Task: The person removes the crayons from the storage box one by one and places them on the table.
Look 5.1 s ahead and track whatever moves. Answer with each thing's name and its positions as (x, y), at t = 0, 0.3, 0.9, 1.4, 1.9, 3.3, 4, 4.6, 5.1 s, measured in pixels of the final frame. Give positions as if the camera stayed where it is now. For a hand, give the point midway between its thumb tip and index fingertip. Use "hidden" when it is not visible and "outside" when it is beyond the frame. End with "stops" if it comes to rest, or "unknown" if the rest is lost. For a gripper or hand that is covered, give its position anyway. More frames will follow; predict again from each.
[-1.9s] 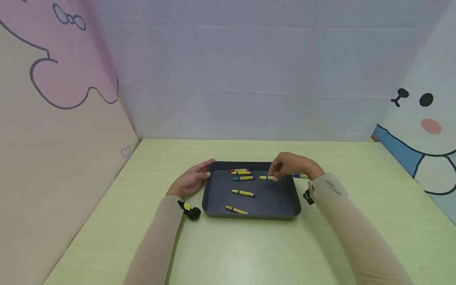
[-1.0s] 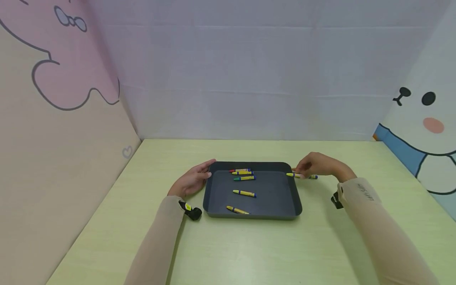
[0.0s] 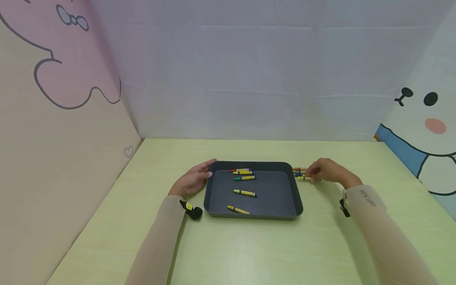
right hand: (307, 179) (306, 179) (306, 180) (303, 173) (290, 168) (247, 184) (243, 190) (243, 193) (244, 194)

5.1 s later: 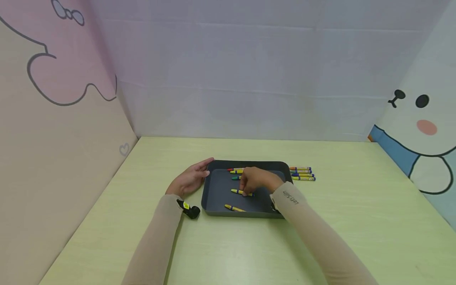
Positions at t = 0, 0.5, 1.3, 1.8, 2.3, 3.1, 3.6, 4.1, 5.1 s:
pale yellow crayon: (242, 192) (242, 192) (244, 190) (257, 183) (274, 179) (301, 174) (304, 178) stops
right hand: (241, 193) (242, 192) (244, 190) (256, 184) (275, 180) (302, 176) (303, 178) stops

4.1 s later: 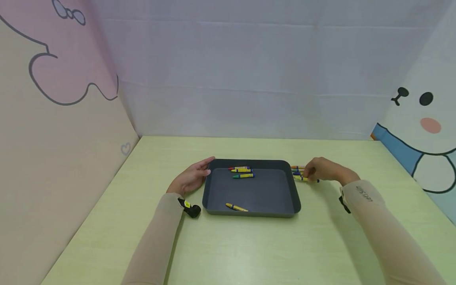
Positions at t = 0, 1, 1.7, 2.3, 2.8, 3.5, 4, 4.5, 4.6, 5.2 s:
right hand: (305, 180) (304, 181) (303, 173) (289, 165) (268, 162) (248, 167) (242, 174) (242, 178) stops

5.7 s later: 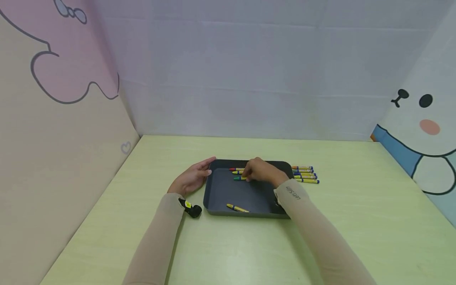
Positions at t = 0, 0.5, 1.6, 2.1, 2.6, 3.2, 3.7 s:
green crayon: (244, 178) (244, 176) (268, 166) (284, 164) (301, 167) (306, 177) (306, 182)
right hand: (242, 179) (244, 177) (269, 167) (284, 165) (300, 168) (306, 178) (307, 184)

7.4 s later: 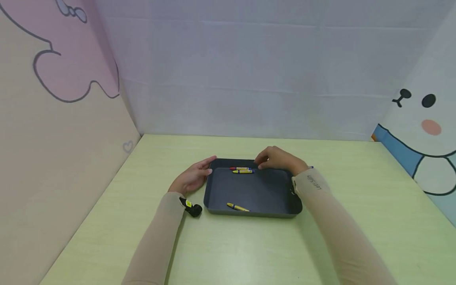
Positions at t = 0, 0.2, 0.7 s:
right hand: (255, 165) (250, 168) (244, 171)

